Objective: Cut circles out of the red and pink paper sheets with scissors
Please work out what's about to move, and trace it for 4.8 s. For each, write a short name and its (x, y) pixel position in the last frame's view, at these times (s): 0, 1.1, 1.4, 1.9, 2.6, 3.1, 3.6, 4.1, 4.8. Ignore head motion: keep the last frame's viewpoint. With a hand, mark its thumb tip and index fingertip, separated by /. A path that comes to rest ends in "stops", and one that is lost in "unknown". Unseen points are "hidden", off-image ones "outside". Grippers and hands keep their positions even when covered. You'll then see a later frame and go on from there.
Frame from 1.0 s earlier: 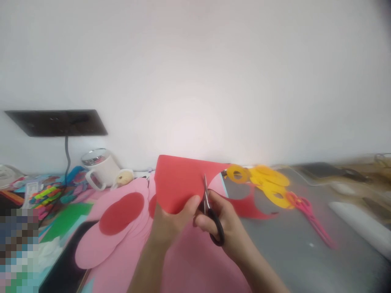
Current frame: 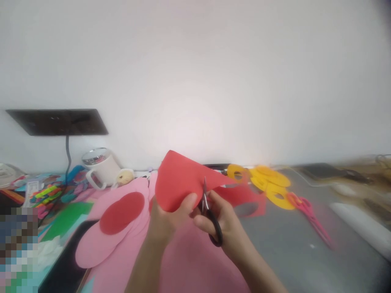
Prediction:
left hand: (193, 194)/(189, 205) (188, 195)/(180, 205) (187, 189)/(179, 208) (192, 194)/(186, 205) (192, 193)/(194, 209) (191, 194)/(183, 203) (188, 187)/(184, 202) (194, 193)/(192, 206) (194, 193)/(192, 208)
right hand: (189, 214)/(200, 209) (185, 219)/(197, 214) (185, 218)/(193, 211) (186, 220)/(200, 215) (187, 217)/(197, 215) (189, 221)/(201, 219) (189, 222)/(194, 213) (186, 219)/(200, 213) (185, 217)/(201, 212)

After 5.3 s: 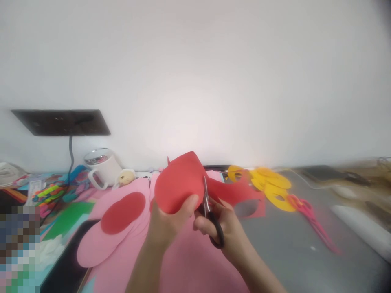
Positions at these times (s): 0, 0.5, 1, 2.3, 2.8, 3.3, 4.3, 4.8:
left hand: (193, 193)/(197, 210) (191, 193)/(182, 205) (194, 195)/(194, 204) (191, 194)/(181, 212) (194, 193)/(193, 203) (195, 194)/(193, 201) (190, 189)/(178, 211) (193, 195)/(192, 206)
right hand: (191, 218)/(199, 217) (195, 221)/(201, 215) (189, 217)/(198, 211) (192, 220)/(196, 212) (184, 223)/(202, 220) (185, 218)/(203, 219) (191, 221)/(195, 212) (185, 222)/(205, 217)

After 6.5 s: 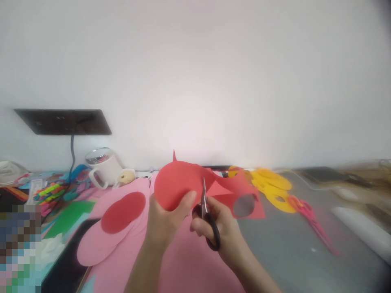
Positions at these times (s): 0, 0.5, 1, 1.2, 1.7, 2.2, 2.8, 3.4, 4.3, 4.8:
left hand: (193, 192)/(188, 208) (194, 194)/(188, 208) (192, 194)/(185, 207) (193, 194)/(186, 206) (195, 194)/(190, 211) (194, 197)/(196, 211) (193, 197)/(190, 206) (192, 192)/(182, 210) (194, 194)/(188, 212) (193, 195)/(186, 208)
right hand: (186, 222)/(196, 215) (187, 219)/(198, 214) (190, 220)/(197, 217) (191, 221)/(198, 218) (186, 221)/(196, 216) (189, 230)/(203, 220) (186, 227)/(202, 220) (193, 223)/(196, 214) (187, 229)/(200, 219) (185, 225)/(205, 224)

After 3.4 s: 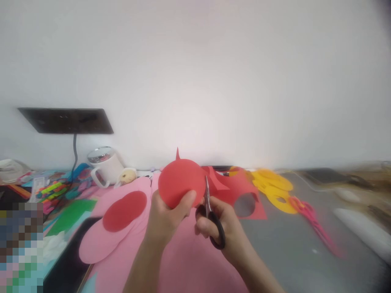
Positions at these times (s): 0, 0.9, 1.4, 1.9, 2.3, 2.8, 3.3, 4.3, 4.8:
right hand: (195, 222)/(197, 213) (189, 228)/(201, 218) (186, 224)/(206, 224) (189, 220)/(202, 224) (191, 221)/(204, 225) (195, 222)/(204, 224) (194, 221)/(202, 220) stops

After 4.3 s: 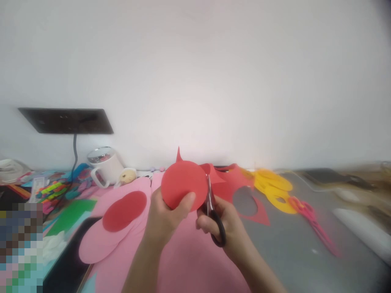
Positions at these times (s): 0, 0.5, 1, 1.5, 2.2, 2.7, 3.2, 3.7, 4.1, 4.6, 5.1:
black-handled scissors: (211, 212) (211, 213) (210, 213) (217, 204) (238, 198) (211, 214) (212, 213) (211, 213) (212, 213) (229, 203) (230, 200)
red paper circle: (185, 186) (184, 184) (183, 183) (179, 182) (192, 188) (183, 185) (183, 186) (183, 186) (183, 186) (191, 184) (189, 182)
left hand: (194, 193)/(183, 205) (191, 192)/(179, 204) (188, 188)/(174, 203) (185, 187)/(172, 204) (200, 194)/(190, 217) (195, 188)/(192, 214) (195, 190)/(190, 216) (194, 191)/(192, 214) (195, 190)/(191, 216) (200, 187)/(202, 206) (192, 184)/(188, 208)
right hand: (192, 220)/(203, 216) (194, 221)/(203, 218) (196, 223)/(197, 216) (203, 207)/(205, 211) (216, 193)/(222, 191) (196, 221)/(197, 214) (197, 222)/(199, 215) (192, 223)/(201, 216) (190, 219)/(199, 215) (205, 197)/(212, 194) (209, 194)/(215, 193)

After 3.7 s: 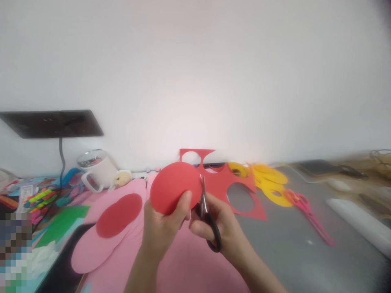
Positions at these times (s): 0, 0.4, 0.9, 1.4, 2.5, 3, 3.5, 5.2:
black-handled scissors: (205, 214) (206, 214) (223, 202) (225, 199) (207, 208) (222, 191) (230, 189) (211, 212)
red paper circle: (176, 188) (176, 187) (184, 184) (182, 183) (144, 182) (122, 210) stops
red paper sheet with circular cutouts: (217, 181) (217, 181) (217, 181) (217, 181) (217, 181) (217, 181) (211, 189) (162, 172)
left hand: (187, 192)/(185, 217) (188, 192)/(185, 218) (193, 188)/(196, 207) (186, 185)/(182, 210) (151, 178)/(151, 181) (152, 186)/(150, 185) (172, 187)/(171, 190) (170, 173)/(160, 163)
right hand: (185, 227)/(195, 218) (183, 221)/(193, 216) (199, 198)/(207, 193) (204, 195)/(210, 193) (199, 206)/(201, 200) (216, 192)/(220, 184) (219, 188)/(225, 180) (204, 197)/(205, 193)

